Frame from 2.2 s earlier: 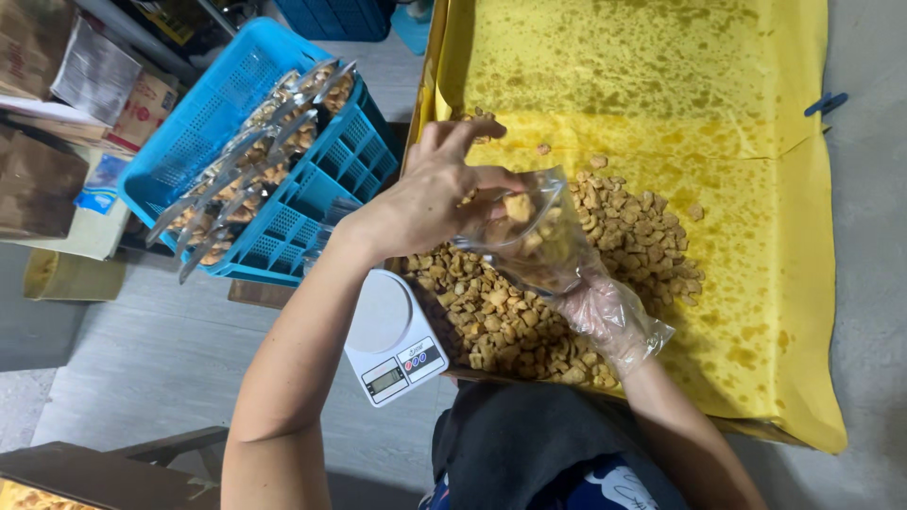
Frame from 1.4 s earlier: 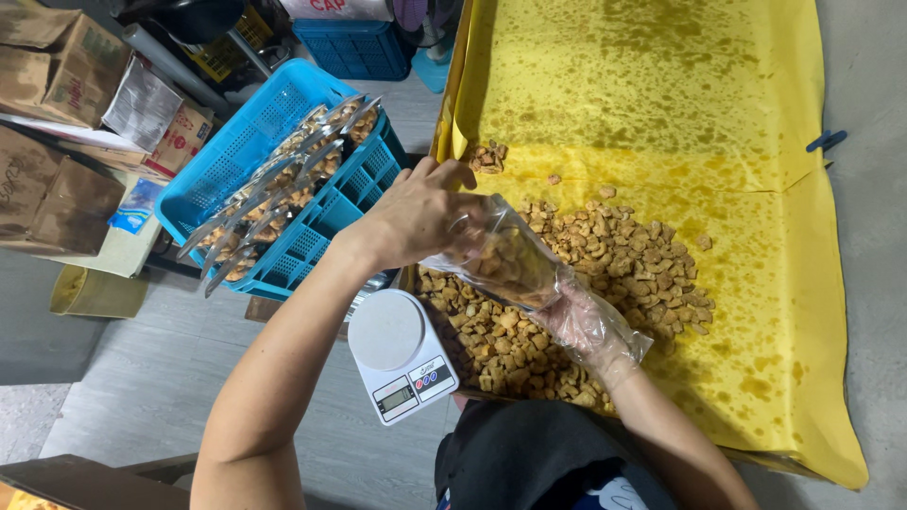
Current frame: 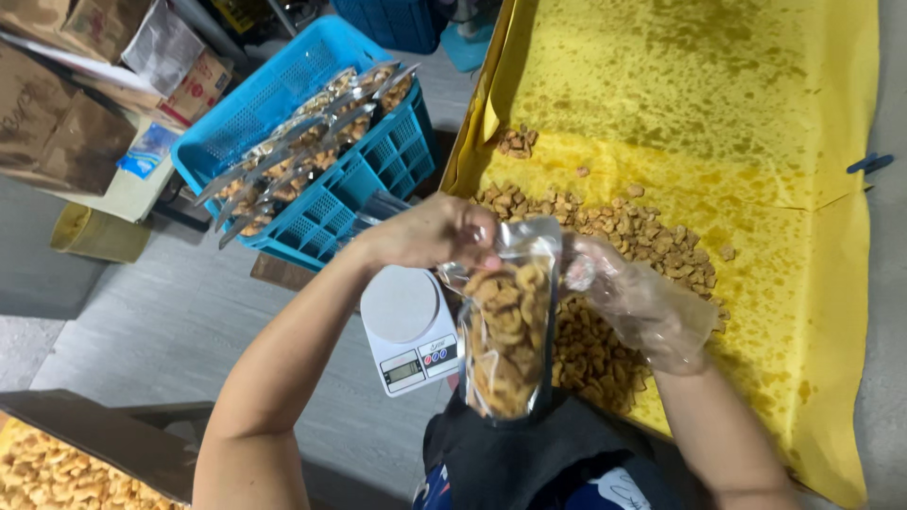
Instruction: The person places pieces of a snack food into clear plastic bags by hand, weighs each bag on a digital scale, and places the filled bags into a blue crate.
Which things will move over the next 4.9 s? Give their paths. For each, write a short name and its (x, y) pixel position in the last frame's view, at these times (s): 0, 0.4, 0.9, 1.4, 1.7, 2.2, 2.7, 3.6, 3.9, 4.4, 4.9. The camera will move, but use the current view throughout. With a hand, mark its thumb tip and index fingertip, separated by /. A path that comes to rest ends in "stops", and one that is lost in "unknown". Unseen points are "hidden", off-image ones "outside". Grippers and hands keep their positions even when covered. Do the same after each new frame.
clear plastic snack pouch: (506, 323) (490, 339) (477, 352) (467, 354) (460, 353) (308, 190) (234, 107) (266, 151) (266, 151) (266, 151) hidden
left hand: (498, 268)/(478, 264) (476, 277)/(467, 239) (485, 283)/(477, 268) (404, 308)/(397, 302) (381, 314)/(368, 289) (258, 186)/(272, 159) (196, 107)/(190, 77) (231, 167)/(228, 165) (334, 272)/(339, 276) (362, 270)/(367, 277) (348, 250)/(353, 246)
right hand: (603, 305)/(562, 284) (516, 258)/(501, 249) (494, 275)/(493, 257) (473, 277)/(470, 273) (455, 277)/(450, 277) (296, 164)/(278, 148) (221, 74)/(210, 71) (283, 121)/(269, 113) (357, 176)/(354, 171) (381, 228)/(378, 225) (457, 239)/(451, 231)

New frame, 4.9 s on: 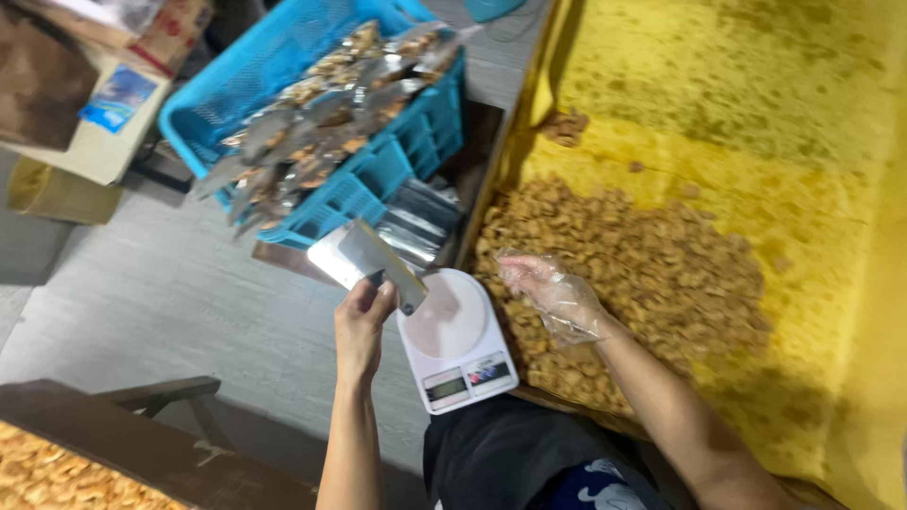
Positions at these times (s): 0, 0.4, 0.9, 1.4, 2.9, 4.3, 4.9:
clear plastic snack pouch: (366, 265) (604, 286) (639, 275) (628, 281) (634, 293) (674, 304) (531, 223)
left hand: (393, 289)/(396, 282) (617, 320)/(605, 321) (622, 307)/(632, 298) (604, 310)/(634, 271) (554, 260)/(548, 260) (576, 268)/(566, 254) (502, 250)/(524, 188)
right hand: (514, 279)/(503, 265) (627, 319)/(612, 320) (629, 318)/(626, 308) (650, 284)/(641, 279) (712, 333)/(681, 318) (687, 323)/(662, 312) (575, 197)/(578, 162)

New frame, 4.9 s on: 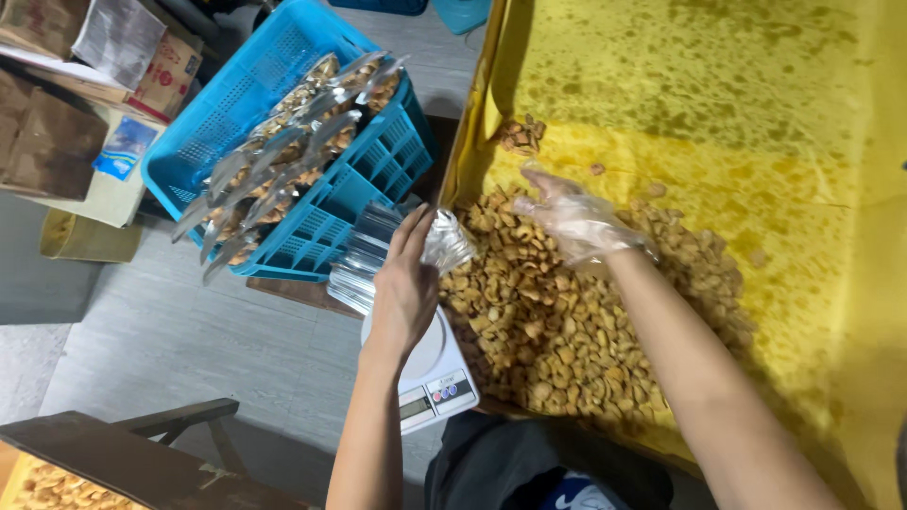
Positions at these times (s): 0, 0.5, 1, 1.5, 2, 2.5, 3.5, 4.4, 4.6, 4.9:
clear plastic snack pouch: (445, 244) (406, 240) (458, 272) (566, 299) (583, 297) (468, 278) (529, 292) (590, 291) (573, 302) (567, 298)
handful of golden snack pieces: hidden hidden hidden (618, 276) (598, 296) (472, 280) hidden hidden hidden hidden
handful of golden snack pieces: hidden hidden hidden hidden hidden hidden (616, 309) (679, 274) hidden hidden
left hand: (421, 271)/(431, 211) (384, 275)/(385, 221) (436, 296)/(441, 240) (556, 325)/(552, 268) (598, 324)/(583, 261) (458, 306)/(445, 237) (519, 323)/(515, 259) (597, 319)/(580, 252) (575, 324)/(569, 262) (551, 301)/(559, 264)
right hand: (511, 208)/(519, 171) (463, 248)/(468, 208) (537, 329)/(518, 299) (636, 257)/(621, 232) (609, 268)/(589, 261) (500, 334)/(494, 308) (600, 278)/(598, 253) (694, 249)/(682, 259) (662, 331)/(661, 336) (614, 396)/(587, 343)

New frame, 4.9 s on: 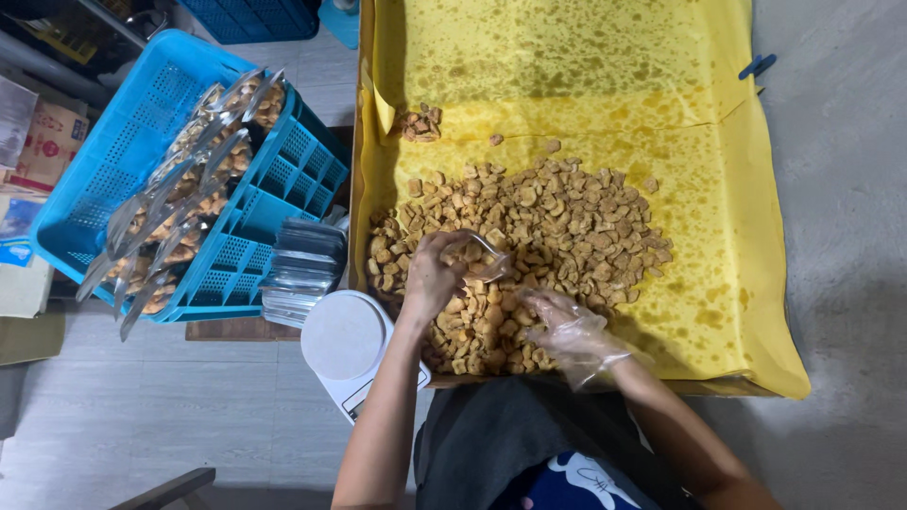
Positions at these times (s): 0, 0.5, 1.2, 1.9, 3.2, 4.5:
clear plastic snack pouch: (476, 261) (454, 264) (465, 246) (497, 240) (471, 251) (490, 244)
left hand: (462, 266)/(463, 231) (438, 281)/(435, 236) (460, 271)/(454, 220) (506, 271)/(483, 207) (468, 265)/(460, 217) (495, 266)/(482, 208)
right hand: (542, 342)/(513, 301) (605, 174)/(627, 167) (541, 231)/(546, 218) (526, 246)/(500, 191) (639, 236)/(644, 226) (522, 229)/(495, 197)

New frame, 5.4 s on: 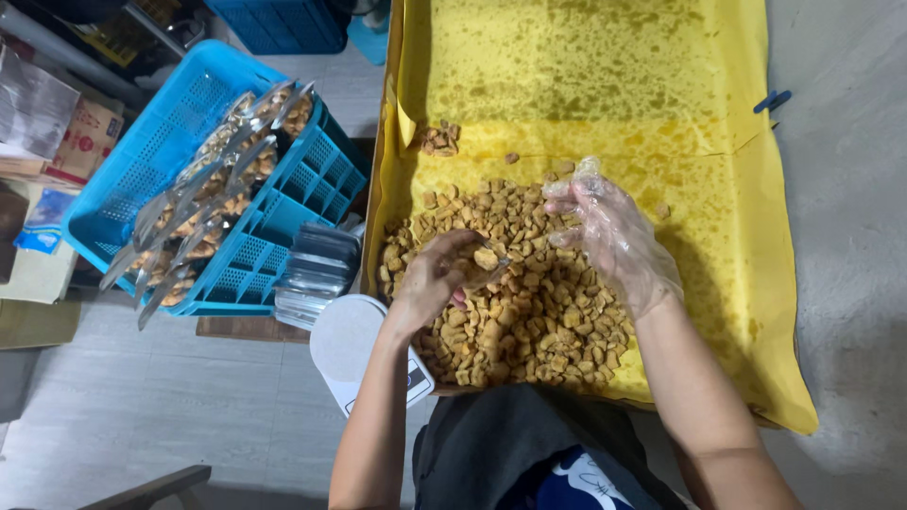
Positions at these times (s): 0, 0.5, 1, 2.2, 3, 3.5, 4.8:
clear plastic snack pouch: (478, 264) (437, 286) (331, 332) (273, 373) (278, 368) (278, 368) (262, 388)
left hand: (462, 275)/(475, 239) (421, 299)/(437, 261) (308, 355)/(305, 305) (266, 371)/(262, 351) (315, 323)/(289, 303) (530, 357)/(532, 342) (318, 368)/(235, 357)
right hand: (595, 184)/(568, 175) (551, 218)/(535, 207) (506, 243)/(498, 237) (503, 259)/(497, 257) (394, 292)/(376, 261) (440, 244)/(451, 202) (282, 347)/(274, 332)

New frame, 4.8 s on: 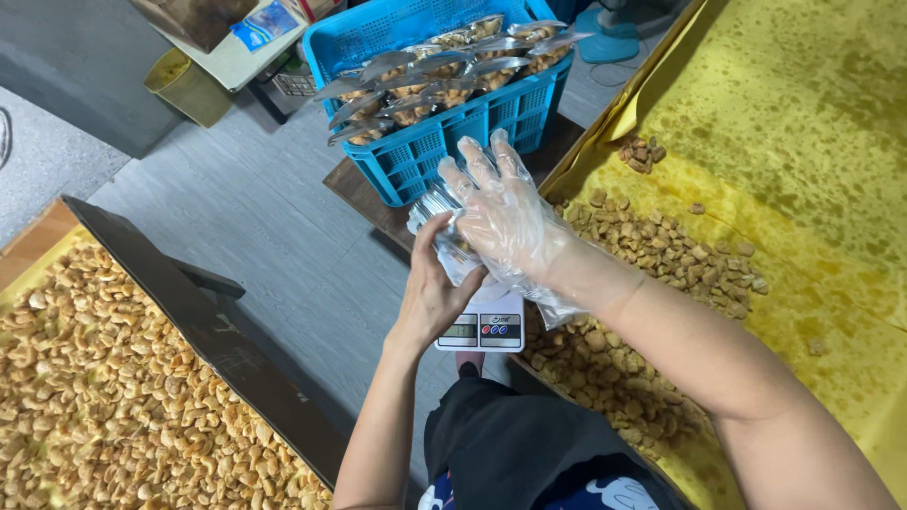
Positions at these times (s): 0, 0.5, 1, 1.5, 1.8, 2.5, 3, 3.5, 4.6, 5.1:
clear plastic snack pouch: (462, 255) (474, 254) (481, 255) (495, 239) (501, 238) (634, 312) (632, 367) (626, 367) (721, 237) (795, 324)
left hand: (483, 272)/(441, 217) (482, 261)/(456, 232) (477, 259)/(460, 234) (483, 262)/(472, 226) (495, 243)/(482, 228) (624, 234)/(612, 225) (629, 309)/(614, 301) (617, 307)/(596, 293) (718, 229)/(706, 207) (599, 257)/(599, 257)
right hand: (477, 236)/(476, 220) (483, 243)/(475, 213) (481, 248)/(474, 214) (585, 224)/(599, 208) (629, 334)/(639, 322) (748, 300)/(686, 266) (665, 315)/(640, 297) (645, 309)/(632, 294) (732, 281)/(679, 245) (804, 346)/(786, 314)

